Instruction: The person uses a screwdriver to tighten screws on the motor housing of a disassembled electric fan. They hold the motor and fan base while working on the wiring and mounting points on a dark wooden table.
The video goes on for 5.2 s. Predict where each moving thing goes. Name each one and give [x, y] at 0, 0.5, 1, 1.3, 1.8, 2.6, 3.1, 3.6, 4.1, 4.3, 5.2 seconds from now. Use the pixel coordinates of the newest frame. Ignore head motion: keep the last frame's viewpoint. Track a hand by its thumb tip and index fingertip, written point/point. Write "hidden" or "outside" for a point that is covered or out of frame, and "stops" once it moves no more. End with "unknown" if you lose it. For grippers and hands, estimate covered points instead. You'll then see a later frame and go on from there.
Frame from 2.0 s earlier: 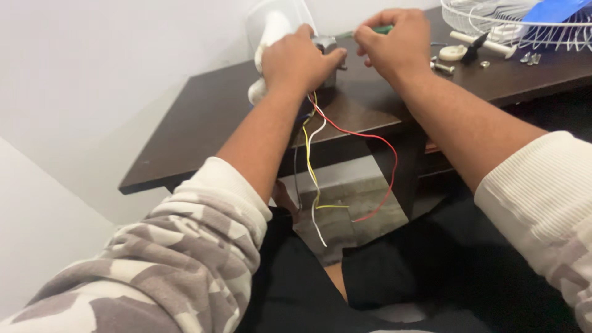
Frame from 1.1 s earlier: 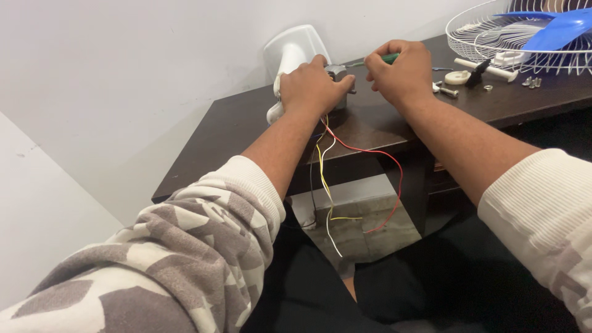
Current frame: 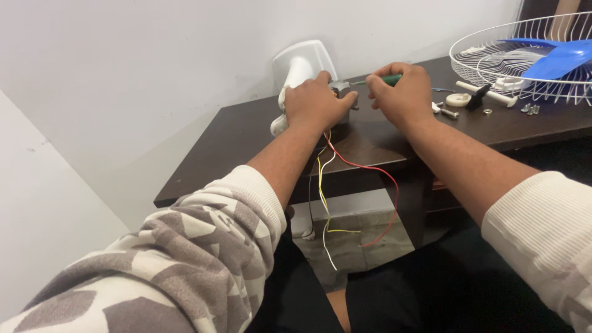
green-handled screwdriver: [387, 80] [391, 83] [381, 91] [375, 88] [378, 90] [387, 85] [388, 84] [388, 85] [381, 91] [380, 91] [360, 92]
fan motor with white stand and wires: [339, 92] [339, 97] [333, 99] [329, 98] [333, 99] [337, 97] [337, 97] [336, 97] [335, 98] stops
left hand: [355, 97]/[328, 86] [357, 105]/[327, 89] [353, 106]/[319, 90] [353, 103]/[317, 91] [354, 105]/[318, 92] [357, 102]/[323, 88] [357, 102]/[323, 91] [357, 103]/[323, 91] [357, 104]/[322, 91] [356, 106]/[321, 92] [354, 109]/[317, 93]
right hand: [370, 78]/[372, 82] [372, 77]/[374, 86] [370, 92]/[368, 91] [367, 88]/[367, 88] [368, 91]/[367, 88] [369, 78]/[365, 86] [370, 78]/[365, 87] [369, 79]/[365, 88] [365, 87]/[369, 89] [363, 88]/[367, 88] [365, 89]/[359, 97]

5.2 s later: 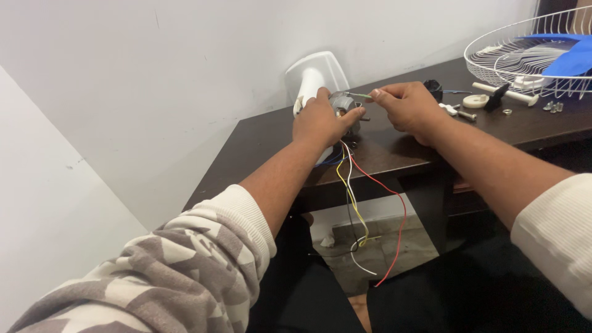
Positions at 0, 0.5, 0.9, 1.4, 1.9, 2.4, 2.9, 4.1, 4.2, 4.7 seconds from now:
right hand: [374, 93]/[369, 101] [371, 103]/[369, 96] [372, 95]/[371, 99] [367, 101]/[368, 95] [366, 94]/[375, 96] [360, 99]/[366, 90] [365, 94]/[376, 98] [365, 101]/[373, 96] [365, 101]/[372, 94] [367, 94]/[377, 98]

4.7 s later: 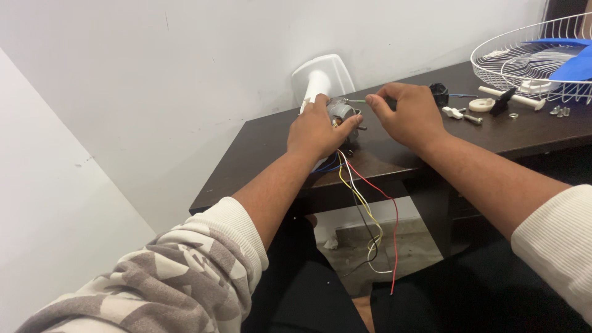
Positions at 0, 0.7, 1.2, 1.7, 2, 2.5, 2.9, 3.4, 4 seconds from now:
green-handled screwdriver: [366, 102] [370, 104] [381, 104] [378, 102] [374, 105] [385, 102] [371, 101] stops
right hand: [368, 98]/[379, 102] [373, 96]/[380, 99] [367, 107]/[379, 103] [367, 106]/[373, 102] [367, 108]/[367, 107] [378, 101]/[377, 94] [374, 98]/[376, 106] stops

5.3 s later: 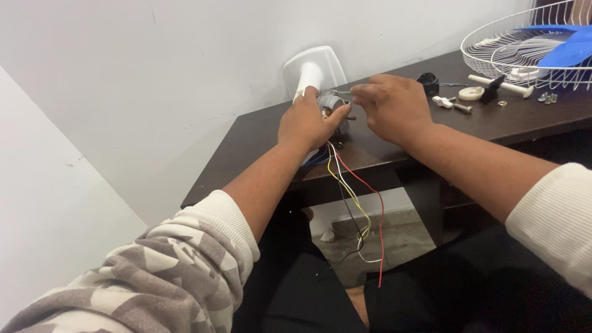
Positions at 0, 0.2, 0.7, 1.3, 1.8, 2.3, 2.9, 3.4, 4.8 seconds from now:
green-handled screwdriver: [349, 93] [349, 92] [367, 92] [372, 92] [358, 92] [372, 90] [359, 92] [375, 86] [385, 81]
right hand: [356, 99]/[356, 93] [355, 93]/[357, 88] [353, 96]/[362, 89] [354, 93]/[366, 93] [359, 85]/[369, 91] [354, 92]/[363, 87] [364, 90]/[370, 93] [371, 94]/[363, 91] [372, 74]/[369, 88]

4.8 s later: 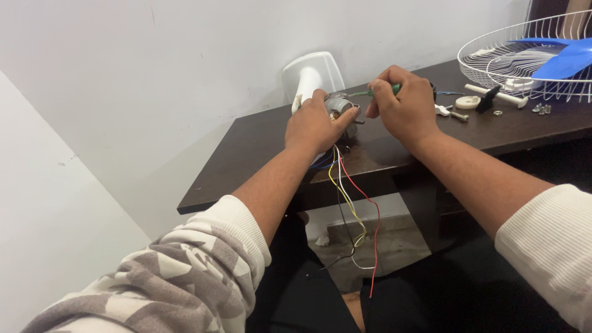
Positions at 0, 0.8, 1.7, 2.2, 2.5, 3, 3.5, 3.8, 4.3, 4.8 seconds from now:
green-handled screwdriver: [388, 90] [364, 98] [370, 92] [366, 90] [363, 89] [384, 88] [366, 95] [379, 94] [364, 93] [364, 96]
right hand: [376, 83]/[373, 96] [368, 94]/[374, 98] [373, 82]/[366, 99] [367, 82]/[369, 88] [365, 87]/[371, 86] [368, 89]/[372, 87] [370, 88]/[369, 101] [367, 96]/[370, 93] [369, 86]/[372, 101] [367, 86]/[370, 103]

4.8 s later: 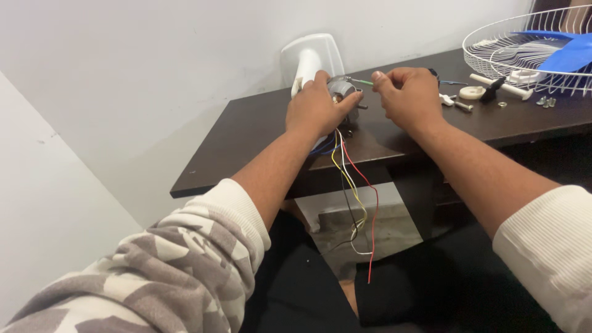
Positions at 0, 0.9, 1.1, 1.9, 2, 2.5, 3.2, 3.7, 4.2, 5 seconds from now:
green-handled screwdriver: [371, 83] [392, 81] [396, 83] [394, 83] [396, 84] [394, 87] [384, 84] stops
left hand: [360, 97]/[326, 80] [358, 99]/[332, 71] [354, 102]/[332, 74] [353, 100]/[343, 80] stops

